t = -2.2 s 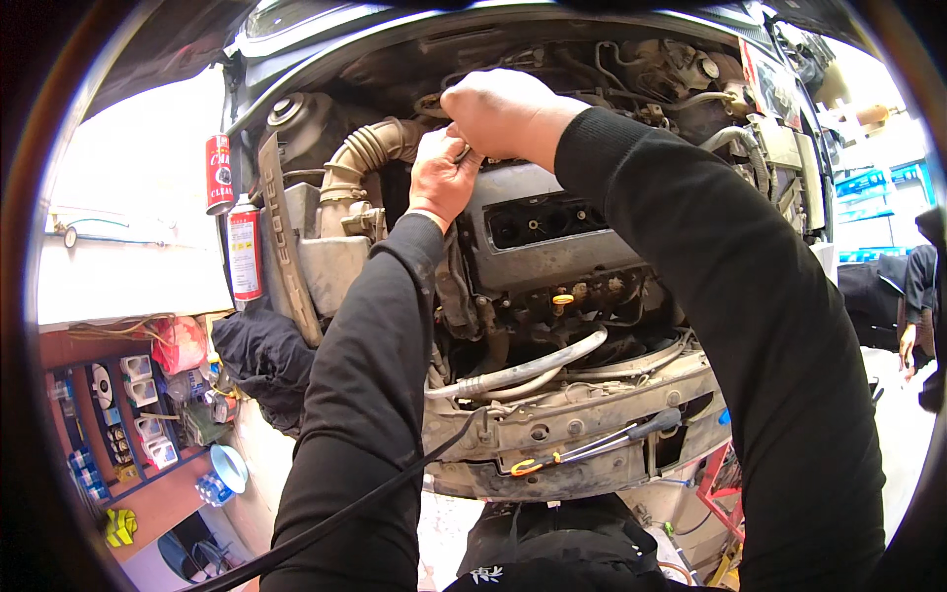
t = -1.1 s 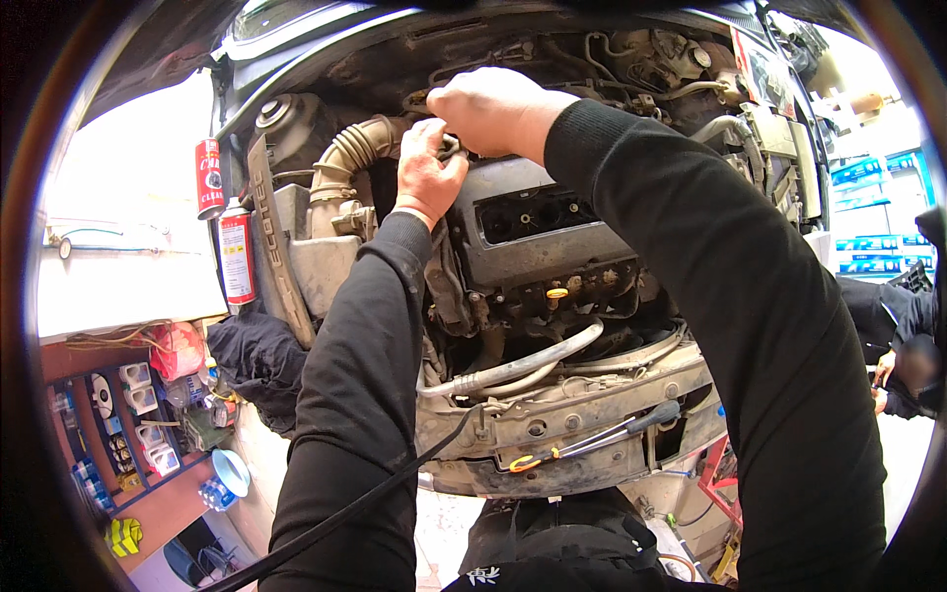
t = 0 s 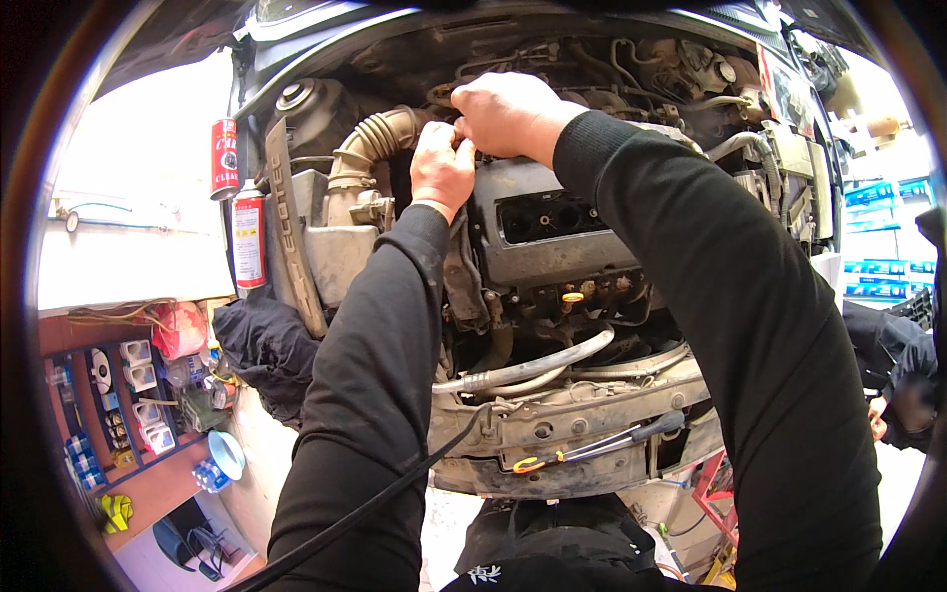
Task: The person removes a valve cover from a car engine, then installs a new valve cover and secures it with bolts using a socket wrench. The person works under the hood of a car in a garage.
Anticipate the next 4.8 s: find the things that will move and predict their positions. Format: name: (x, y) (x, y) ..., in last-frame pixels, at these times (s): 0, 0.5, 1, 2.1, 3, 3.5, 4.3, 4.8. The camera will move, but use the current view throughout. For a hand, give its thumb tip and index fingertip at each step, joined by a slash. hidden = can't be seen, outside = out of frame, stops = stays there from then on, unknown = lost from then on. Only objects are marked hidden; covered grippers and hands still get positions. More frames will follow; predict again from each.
metal socket wrench: (460, 133) (467, 126) (467, 127) (471, 133) (605, 134) (582, 135) (593, 140) (586, 145)
right hand: (481, 129)/(468, 112) (472, 126)/(464, 108) (471, 132)/(463, 114) (478, 134)/(471, 121) (615, 121)/(613, 117) (595, 122)/(588, 119) (610, 126)/(606, 124) (596, 137)/(584, 134)

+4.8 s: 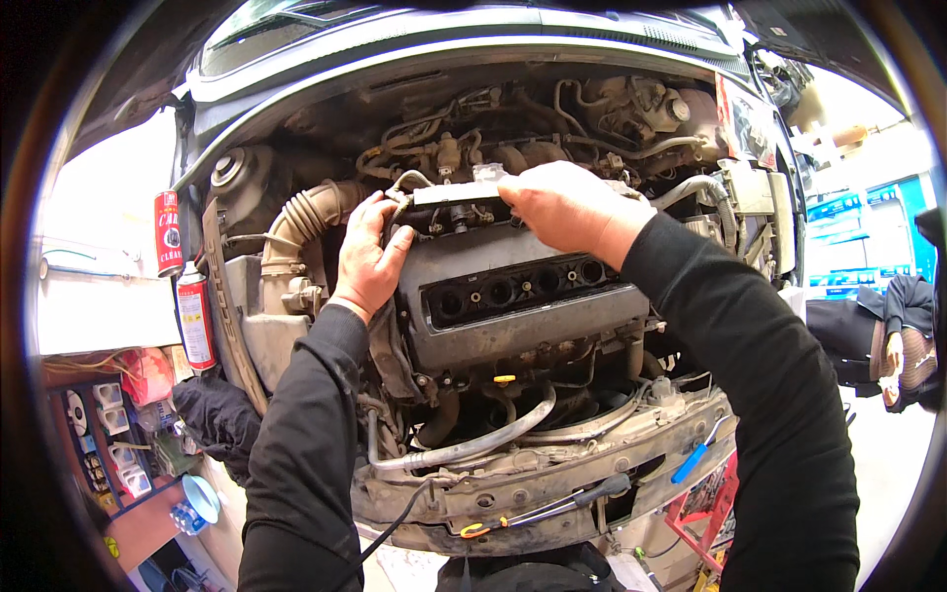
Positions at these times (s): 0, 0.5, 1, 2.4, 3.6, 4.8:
right hand: (526, 207)/(514, 203) (519, 192)/(508, 185) (528, 191)/(515, 182) (506, 188)/(502, 176) (528, 189)/(522, 179) (516, 195)/(517, 186)

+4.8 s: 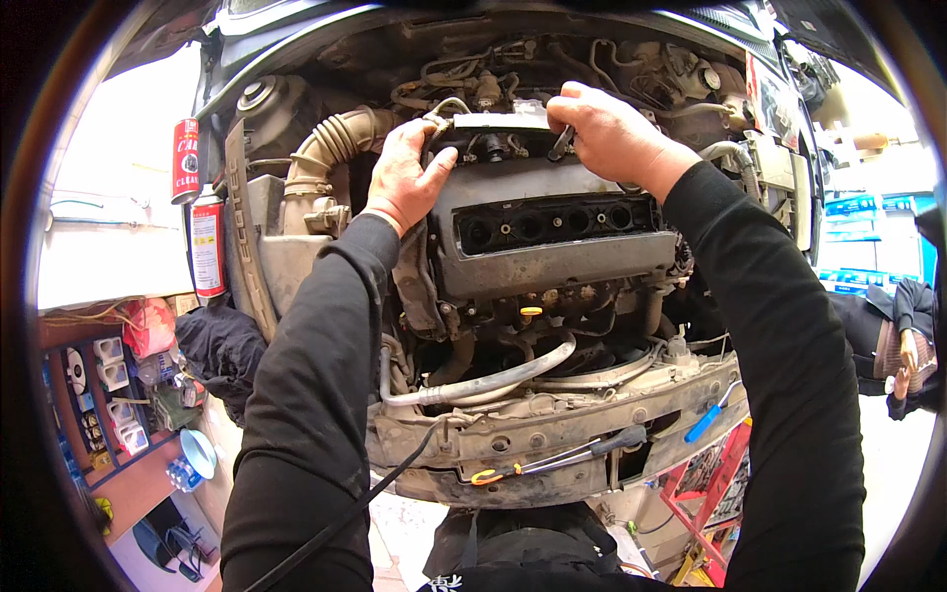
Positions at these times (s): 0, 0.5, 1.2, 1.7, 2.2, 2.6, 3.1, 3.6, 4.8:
metal socket wrench: (562, 142) (589, 128) (656, 150) stops
right hand: (555, 130)/(556, 123) (598, 112)/(610, 108) (662, 130)/(669, 131) (659, 127)/(664, 128) (661, 132)/(664, 130) (663, 133)/(663, 126) (667, 131)/(669, 126) (661, 132)/(661, 125) (671, 139)/(672, 129)

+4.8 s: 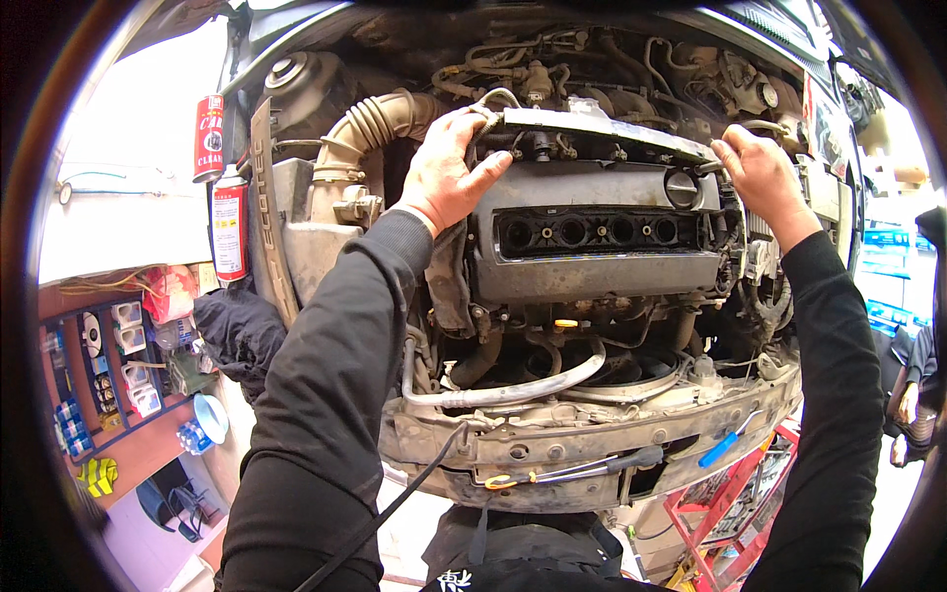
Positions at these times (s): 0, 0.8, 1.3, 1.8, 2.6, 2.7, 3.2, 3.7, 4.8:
metal socket wrench: (712, 166) (710, 168) (708, 167) (708, 168) (713, 166) (735, 175) (730, 233) stops
left hand: (507, 160)/(488, 117) (495, 159)/(478, 118) (492, 158)/(476, 119) (484, 158)/(471, 119) (483, 156)/(470, 117) (485, 155)/(470, 117) (486, 151)/(472, 115) stops
right hand: (725, 155)/(728, 145) (716, 145)/(724, 141) (717, 144)/(721, 138) (719, 144)/(718, 134) (734, 147)/(735, 144) (756, 164)/(760, 161) (748, 218)/(751, 220) (746, 224)/(745, 224) (738, 220)/(743, 209)

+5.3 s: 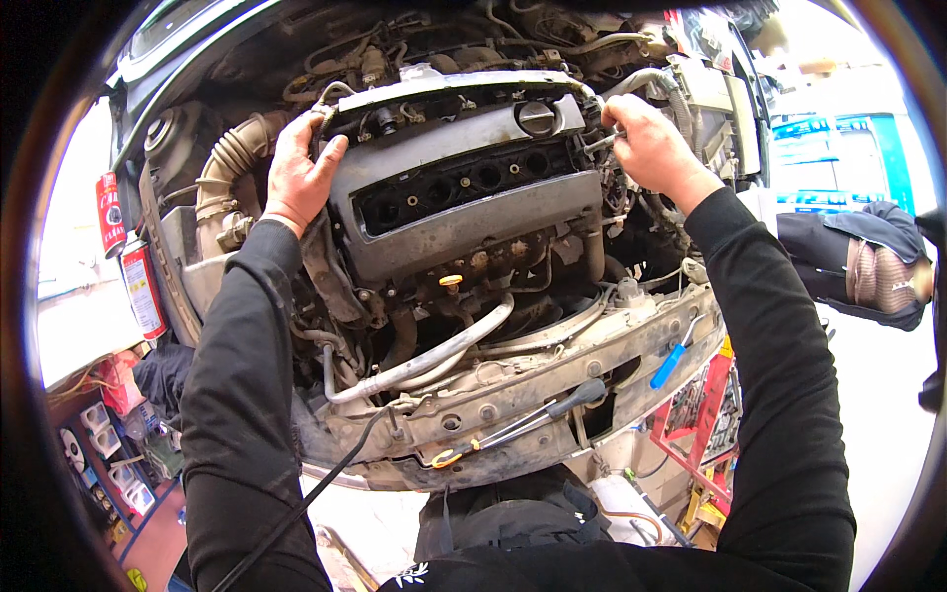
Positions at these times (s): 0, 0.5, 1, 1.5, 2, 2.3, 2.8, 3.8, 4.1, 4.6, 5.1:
metal socket wrench: (602, 144) (601, 146) (606, 141) (603, 144) (605, 141) (606, 143) (610, 140) (533, 163) (492, 166) (470, 180) (470, 179)
right hand: (604, 128)/(606, 115) (617, 131)/(619, 122) (612, 133)/(614, 122) (618, 125)/(625, 122) (618, 125)/(621, 114) (616, 124)/(625, 120) (613, 127)/(619, 119) (551, 146)/(554, 138) (502, 151)/(507, 144) (465, 155)/(489, 167) (474, 172)/(480, 170)

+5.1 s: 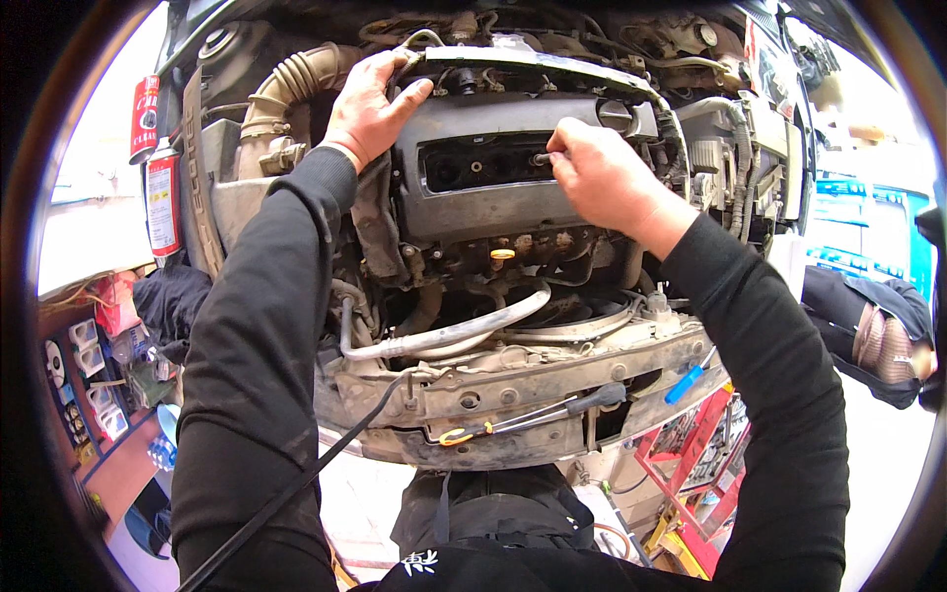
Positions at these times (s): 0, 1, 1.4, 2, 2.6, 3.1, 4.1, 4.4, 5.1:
right hand: (552, 152)/(556, 152) (566, 155)/(566, 145) (584, 152)/(574, 143) (595, 156)/(582, 143) (578, 151)/(570, 143) (552, 143)/(544, 143) (561, 159)/(560, 153) (577, 157)/(579, 159) (550, 153)/(559, 154)

